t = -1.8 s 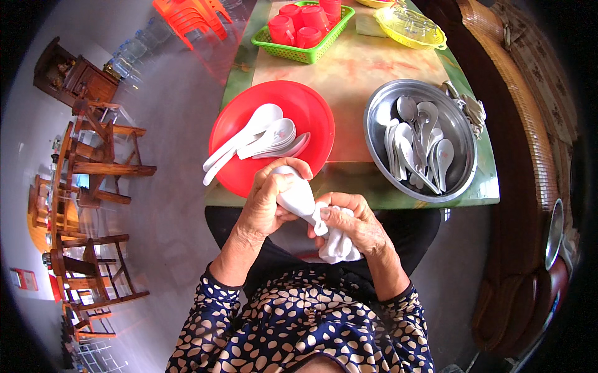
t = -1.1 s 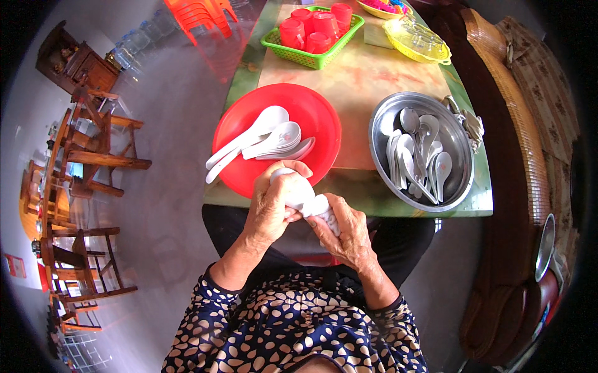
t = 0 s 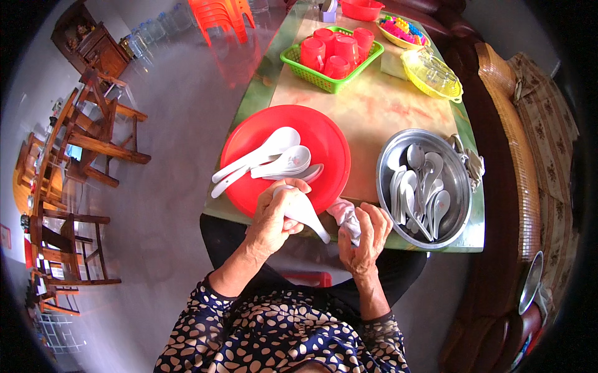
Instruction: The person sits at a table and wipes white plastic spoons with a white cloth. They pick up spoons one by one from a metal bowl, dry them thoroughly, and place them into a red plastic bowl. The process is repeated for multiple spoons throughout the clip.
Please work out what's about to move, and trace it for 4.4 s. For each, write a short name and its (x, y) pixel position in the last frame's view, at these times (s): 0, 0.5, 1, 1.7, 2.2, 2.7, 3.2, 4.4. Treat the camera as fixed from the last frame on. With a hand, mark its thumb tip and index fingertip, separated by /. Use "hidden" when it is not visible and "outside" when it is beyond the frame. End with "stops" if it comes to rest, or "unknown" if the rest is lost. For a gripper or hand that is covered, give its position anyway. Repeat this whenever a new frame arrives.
white soup spoon: (304, 211) (344, 180) (283, 161) stops
white soup spoon: (411, 207) (411, 207) (411, 207) (411, 207) (411, 207) (411, 207) (408, 203) (378, 203)
white cloth: (347, 218) (359, 219) stops
left hand: (294, 189)/(306, 192) (298, 217)/(295, 201) (269, 192)/(266, 205) (268, 186)/(254, 196) (282, 209)/(270, 216) (368, 243)/(377, 232) (383, 241)/(396, 227) (374, 223)/(378, 231)
right hand: (339, 229)/(356, 209) (333, 207)/(316, 220) (278, 181)/(262, 195) (280, 234)/(278, 221) (288, 236)/(292, 219) (414, 238)/(426, 231) (416, 235)/(422, 233) (361, 249)/(371, 242)

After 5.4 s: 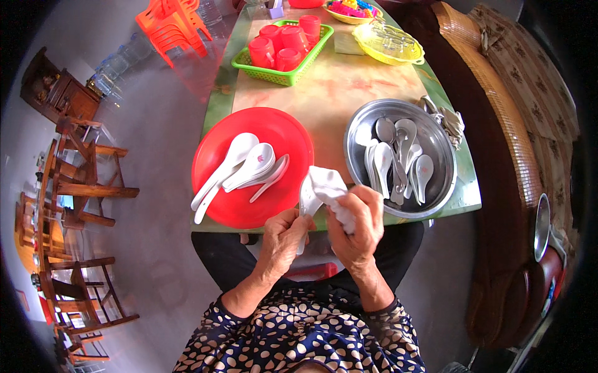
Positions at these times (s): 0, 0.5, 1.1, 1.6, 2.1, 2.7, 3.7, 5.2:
white soup spoon: (307, 203) (322, 196) (317, 194) (313, 205) (315, 198) (316, 203) (322, 201) (316, 224)
white cloth: (332, 191) (323, 213) (313, 209) (327, 194) (315, 219) (325, 236) (313, 220) (327, 209)
left hand: (306, 215)/(310, 229) (314, 220)/(313, 238) (311, 221)/(314, 234) (314, 225)/(314, 239) (310, 226)/(310, 241) (310, 232)/(309, 244) (319, 236)/(309, 226) (317, 238)/(315, 229)
right hand: (334, 211)/(343, 198) (323, 219)/(321, 203) (318, 221)/(313, 209) (325, 206)/(329, 189) (316, 222)/(313, 210) (319, 232)/(312, 221) (324, 231)/(316, 215) (332, 206)/(331, 190)

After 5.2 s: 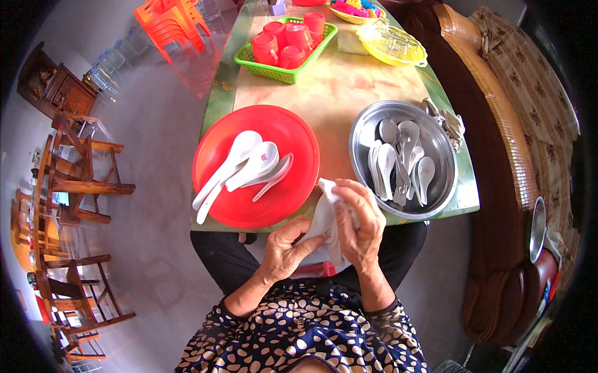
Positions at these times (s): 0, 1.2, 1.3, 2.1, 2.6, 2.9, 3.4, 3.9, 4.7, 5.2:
white soup spoon: (320, 224) (320, 217) (319, 217) (315, 194) (316, 192) (311, 193) (312, 197) (312, 196) (307, 205) (306, 217)
white cloth: (332, 210) (331, 216) (331, 216) (316, 241) (332, 253) (319, 266) (319, 266) (318, 245) (311, 236) (319, 201)
left hand: (322, 238)/(319, 229) (312, 228)/(322, 228) (312, 228)/(322, 228) (300, 209)/(321, 200) (304, 204)/(331, 193) (304, 209)/(321, 205) (295, 210)/(308, 202) (290, 205)/(313, 194) (286, 210)/(312, 210) (291, 214)/(316, 206)
right hand: (338, 207)/(337, 190) (331, 208)/(327, 189) (332, 206)/(328, 188) (317, 236)/(313, 224) (326, 241)/(320, 228) (325, 235)/(314, 226) (330, 242)/(325, 226) (313, 236)/(314, 221) (312, 240)/(307, 227) (315, 216)/(317, 201)

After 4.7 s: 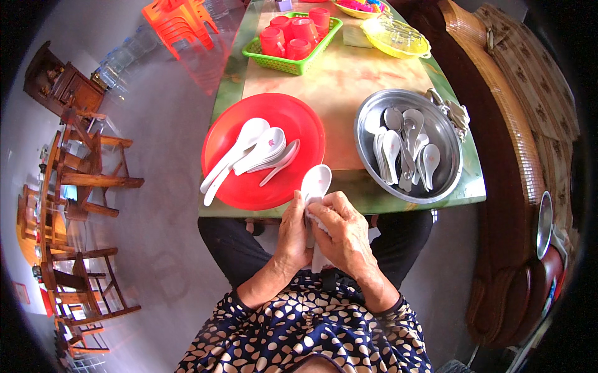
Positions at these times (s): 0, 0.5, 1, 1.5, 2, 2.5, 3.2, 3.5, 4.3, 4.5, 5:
white soup spoon: (314, 187) (313, 200) (313, 200) (319, 198) (318, 197) (316, 195) (310, 190) (310, 196) (312, 202) (308, 192) (324, 185)
white cloth: (317, 218) (325, 182) (321, 181) (339, 198) (326, 192) (335, 203) (330, 205) (336, 233) (340, 218) (352, 188) (332, 196)
left hand: (293, 193)/(319, 194) (298, 196)/(323, 190) (318, 206)/(321, 190) (302, 198)/(322, 191) (305, 195)/(325, 206) (300, 197)/(320, 198) (302, 182)/(301, 179) (298, 184)/(297, 178) (308, 192)/(306, 188) (293, 180)/(294, 179) (304, 186)/(303, 179)
right hand: (318, 222)/(313, 208) (321, 198)/(323, 182) (318, 199)/(319, 180) (331, 196)/(342, 183) (320, 210)/(309, 187) (331, 191)/(336, 181) (322, 196)/(326, 184) (325, 220)/(327, 213) (326, 218)/(328, 212) (346, 189)/(350, 180) (318, 203)/(325, 188)

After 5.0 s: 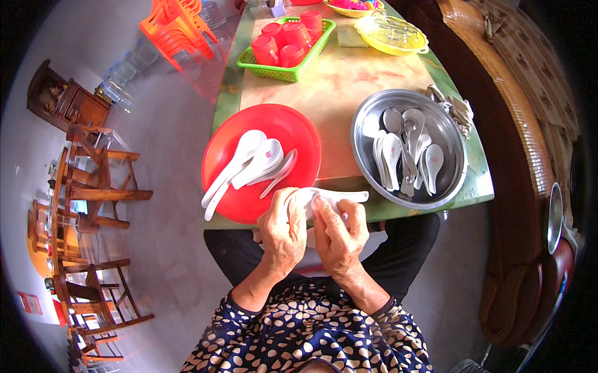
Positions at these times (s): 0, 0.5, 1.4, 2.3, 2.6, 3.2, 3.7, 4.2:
white soup spoon: (320, 197) (317, 202) (315, 208) (310, 200) (311, 204) (314, 208) (303, 208) (298, 216)
white cloth: (329, 207) (344, 228) (344, 201) (338, 204) (349, 207) (347, 249) (328, 223) (311, 224)
left hand: (299, 199)/(298, 191) (295, 204)/(294, 195) (297, 205)/(296, 197) (288, 197)/(289, 190) (295, 198)/(298, 198) (295, 202)/(297, 197) (282, 186)/(295, 181) (283, 189)/(301, 189)
right hand: (315, 215)/(321, 200) (346, 209)/(352, 200) (344, 210)/(345, 199) (333, 225)/(330, 207) (340, 216)/(331, 206) (349, 215)/(345, 204) (319, 237)/(322, 230) (308, 242)/(304, 225)

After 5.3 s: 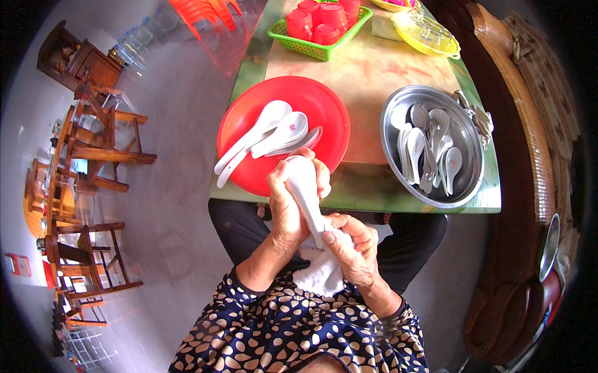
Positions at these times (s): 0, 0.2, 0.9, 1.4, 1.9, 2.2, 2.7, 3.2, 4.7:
white soup spoon: (306, 193) (301, 190) (317, 211) (307, 206) (313, 213) (315, 207) (318, 222) (326, 205) (327, 201)
white cloth: (322, 269) (322, 288) (328, 277) (337, 257) (328, 210) (328, 220) (327, 203) (339, 227) (328, 213)
left hand: (282, 159)/(311, 156) (272, 158)/(304, 151) (298, 196)/(323, 178) (282, 177)/(312, 169) (295, 185)/(326, 185) (287, 182)/(334, 175) (299, 191)/(332, 171) (302, 194)/(321, 159) (319, 234)/(321, 181)
right hand: (322, 237)/(317, 226) (319, 277)/(309, 276) (327, 246)/(318, 237) (337, 254)/(338, 235) (328, 223)/(325, 205) (321, 231)/(317, 215) (325, 215)/(321, 195) (327, 220)/(340, 188) (336, 225)/(322, 213)

